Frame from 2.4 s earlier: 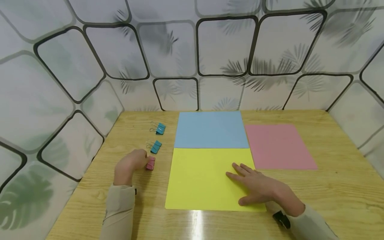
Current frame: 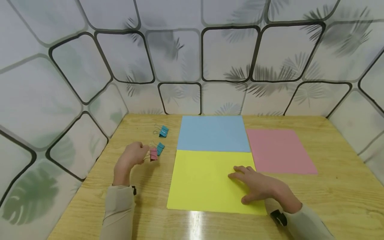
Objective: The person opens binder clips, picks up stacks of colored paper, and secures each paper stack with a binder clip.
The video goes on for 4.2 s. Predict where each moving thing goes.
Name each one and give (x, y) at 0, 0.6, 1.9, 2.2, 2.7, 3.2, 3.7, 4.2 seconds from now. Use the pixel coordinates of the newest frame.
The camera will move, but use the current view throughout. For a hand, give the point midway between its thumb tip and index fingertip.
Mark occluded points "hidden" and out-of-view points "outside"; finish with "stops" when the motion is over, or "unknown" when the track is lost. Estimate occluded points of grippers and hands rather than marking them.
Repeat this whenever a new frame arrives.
pink binder clip: (154, 154) (159, 146) (148, 126) (146, 125) stops
left hand: (145, 150) (152, 145) (148, 129) stops
right hand: (235, 189) (235, 185) (244, 175) (243, 174) (246, 172) (246, 173) (245, 172) (244, 168)

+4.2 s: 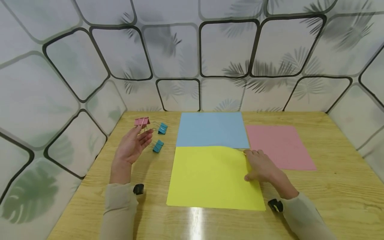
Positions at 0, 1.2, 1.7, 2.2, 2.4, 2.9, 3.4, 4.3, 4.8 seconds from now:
pink binder clip: (142, 121) (144, 121) (145, 122) (143, 121) (144, 121) (147, 121) (150, 123) (161, 130) (168, 135)
yellow paper stack: (214, 177) (214, 176) (214, 173) (216, 169) (218, 168) (221, 160) (224, 151) stops
left hand: (145, 125) (146, 126) (146, 126) (143, 125) (143, 125) (146, 126) (149, 128) (159, 134) (166, 139)
right hand: (243, 165) (247, 155) (240, 155) (242, 152) (244, 150) (248, 146) (254, 142) stops

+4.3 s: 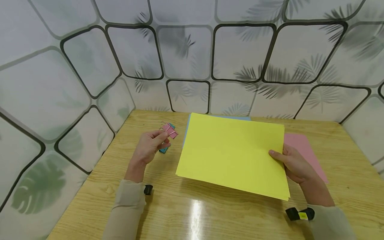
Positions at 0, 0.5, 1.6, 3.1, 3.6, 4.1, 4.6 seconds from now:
pink binder clip: (170, 131) (176, 136) (180, 144) (181, 153) (181, 149) (182, 138) (181, 122)
yellow paper stack: (234, 155) (233, 156) (233, 159) (233, 164) (232, 160) (235, 152) (241, 132)
left hand: (168, 135) (174, 140) (178, 147) (180, 155) (178, 149) (177, 137) (176, 120)
right hand: (266, 147) (265, 147) (265, 148) (263, 151) (263, 149) (269, 142) (282, 122)

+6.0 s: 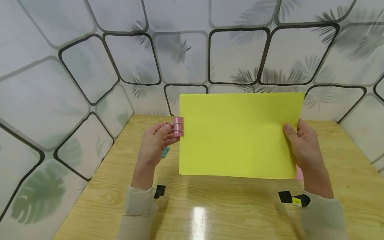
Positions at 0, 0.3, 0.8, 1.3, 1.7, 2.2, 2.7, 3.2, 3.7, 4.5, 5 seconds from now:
right hand: (283, 122) (282, 122) (283, 122) (283, 122) (282, 122) (282, 122) (283, 122) (282, 122) (282, 122) (277, 125) (275, 126)

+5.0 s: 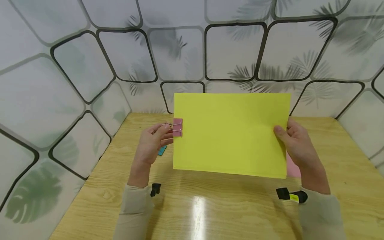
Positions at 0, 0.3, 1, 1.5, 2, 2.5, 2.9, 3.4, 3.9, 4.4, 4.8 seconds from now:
pink binder clip: (178, 127) (177, 127) (177, 132) (177, 136) (176, 138) (177, 140) (178, 142) (179, 144) (179, 146) stops
yellow paper stack: (231, 134) (230, 134) (230, 140) (228, 142) (227, 145) (226, 148) (227, 150) (227, 152) (226, 154) (224, 155) (223, 157)
left hand: (170, 125) (169, 125) (171, 128) (169, 134) (169, 136) (170, 139) (172, 140) (173, 143) (172, 145) stops
right hand: (272, 123) (272, 124) (272, 130) (269, 133) (267, 135) (266, 139) (266, 140) (265, 142) (263, 145) (261, 147) (260, 150)

